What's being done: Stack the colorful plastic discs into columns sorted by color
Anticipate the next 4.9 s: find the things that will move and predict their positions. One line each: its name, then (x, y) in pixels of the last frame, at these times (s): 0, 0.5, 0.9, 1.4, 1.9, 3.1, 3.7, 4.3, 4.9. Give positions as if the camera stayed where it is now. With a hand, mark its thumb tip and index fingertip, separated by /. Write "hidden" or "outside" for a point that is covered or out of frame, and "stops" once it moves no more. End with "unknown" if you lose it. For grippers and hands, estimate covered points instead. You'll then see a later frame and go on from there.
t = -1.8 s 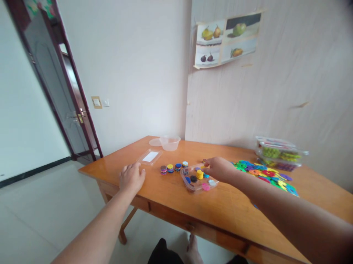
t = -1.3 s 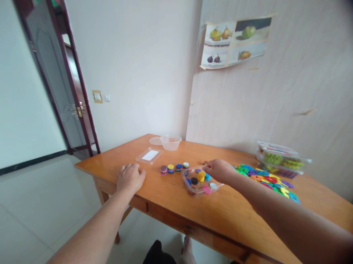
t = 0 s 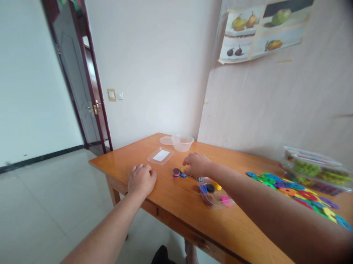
yellow plastic disc: (183, 169) (190, 163) (218, 172) (217, 181) stops
pale blue plastic disc: (200, 168) (200, 168) (200, 168) (200, 168) (200, 168) (199, 167) (212, 177) (231, 190) (235, 195)
right hand: (186, 172)/(184, 166) (192, 167)/(189, 162) (220, 175)/(218, 171) (222, 181)/(222, 177) (218, 180)/(223, 181) (201, 171)/(199, 167) (232, 184)/(226, 179) (234, 195)/(228, 186) (235, 189)/(232, 193)

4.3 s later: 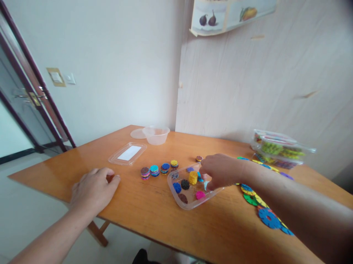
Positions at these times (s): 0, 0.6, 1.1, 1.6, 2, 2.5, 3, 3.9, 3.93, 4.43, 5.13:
yellow plastic disc: (174, 162) (174, 162) (174, 162) (174, 162) (174, 161) (191, 163) (195, 172) stops
brown plastic disc: hidden hidden hidden hidden hidden (174, 163) (174, 163) (174, 162) (174, 162) (181, 163) (183, 198)
right hand: (208, 190)/(204, 180) (209, 182)/(207, 186) (209, 180)/(206, 183) (180, 162)/(175, 159) (175, 168)/(173, 161) (194, 167)/(189, 162) (199, 174)/(193, 168) (176, 167)/(174, 162) (176, 168)/(174, 163) (185, 169)/(180, 165) (188, 169)/(181, 167)

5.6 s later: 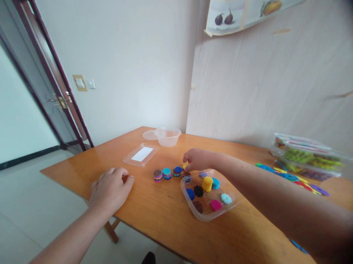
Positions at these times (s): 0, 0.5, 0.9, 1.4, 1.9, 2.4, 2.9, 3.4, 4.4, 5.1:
yellow plastic disc: (185, 165) (187, 161) (208, 171) (207, 180) (207, 180) (207, 180) (207, 180) (207, 180) hidden hidden
yellow plastic disc: hidden (187, 168) (187, 168) (187, 168) (187, 168) (187, 168) (187, 168) (186, 165) (208, 179) (208, 179)
right hand: (187, 172)/(184, 163) (191, 165)/(187, 161) (212, 175)/(207, 171) (212, 174)/(207, 169) (213, 184)/(201, 163) (209, 180)/(198, 160) (192, 166)/(188, 161) (189, 170)/(186, 165) (216, 179)/(211, 176) (190, 167)/(186, 161)

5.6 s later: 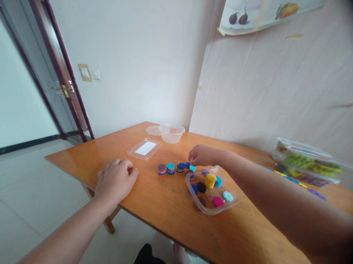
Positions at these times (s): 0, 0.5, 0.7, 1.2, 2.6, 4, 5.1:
turquoise plastic disc: (192, 168) (196, 173) (196, 173) hidden (218, 179) stops
right hand: (193, 164)/(192, 164) (196, 169)/(198, 167) (195, 173)/(198, 169) (198, 174)/(197, 170) (224, 177)/(222, 178) (214, 167)/(221, 173) (195, 166)/(196, 165)

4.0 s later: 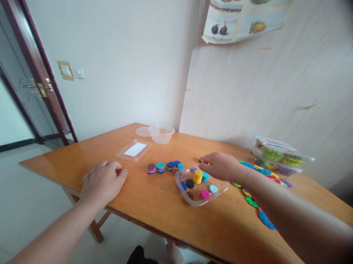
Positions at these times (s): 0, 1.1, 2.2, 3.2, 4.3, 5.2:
dark blue plastic disc: (170, 164) (170, 164) (170, 164) (170, 163) (188, 178) (183, 185)
right hand: (201, 165)/(207, 170) (184, 165)/(185, 164) (212, 175)/(204, 161) (174, 167)/(173, 162) (194, 177)/(188, 177) (188, 161)/(185, 160)

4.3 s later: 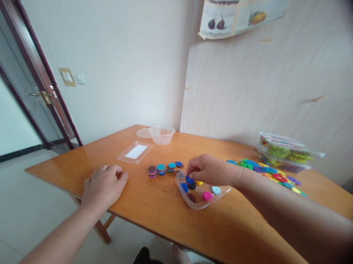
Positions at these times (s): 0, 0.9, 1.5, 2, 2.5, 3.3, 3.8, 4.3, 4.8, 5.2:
dark blue plastic disc: (189, 180) (185, 186) (185, 186) (185, 186) hidden hidden hidden hidden hidden hidden
dark blue plastic disc: (178, 164) (178, 164) (178, 163) (182, 159) (184, 186) stops
turquoise plastic disc: (172, 166) (172, 166) (172, 166) (172, 166) (172, 166) (172, 166) (171, 165) (199, 161) (207, 173) (205, 177)
right hand: (195, 178)/(189, 178) (188, 162)/(185, 161) (179, 167)/(178, 165) (185, 164)/(184, 161) (189, 183)/(185, 178) (175, 168)/(172, 161) (173, 169)/(172, 165) (203, 164)/(199, 161) (213, 174)/(207, 171) (211, 169)/(207, 167)

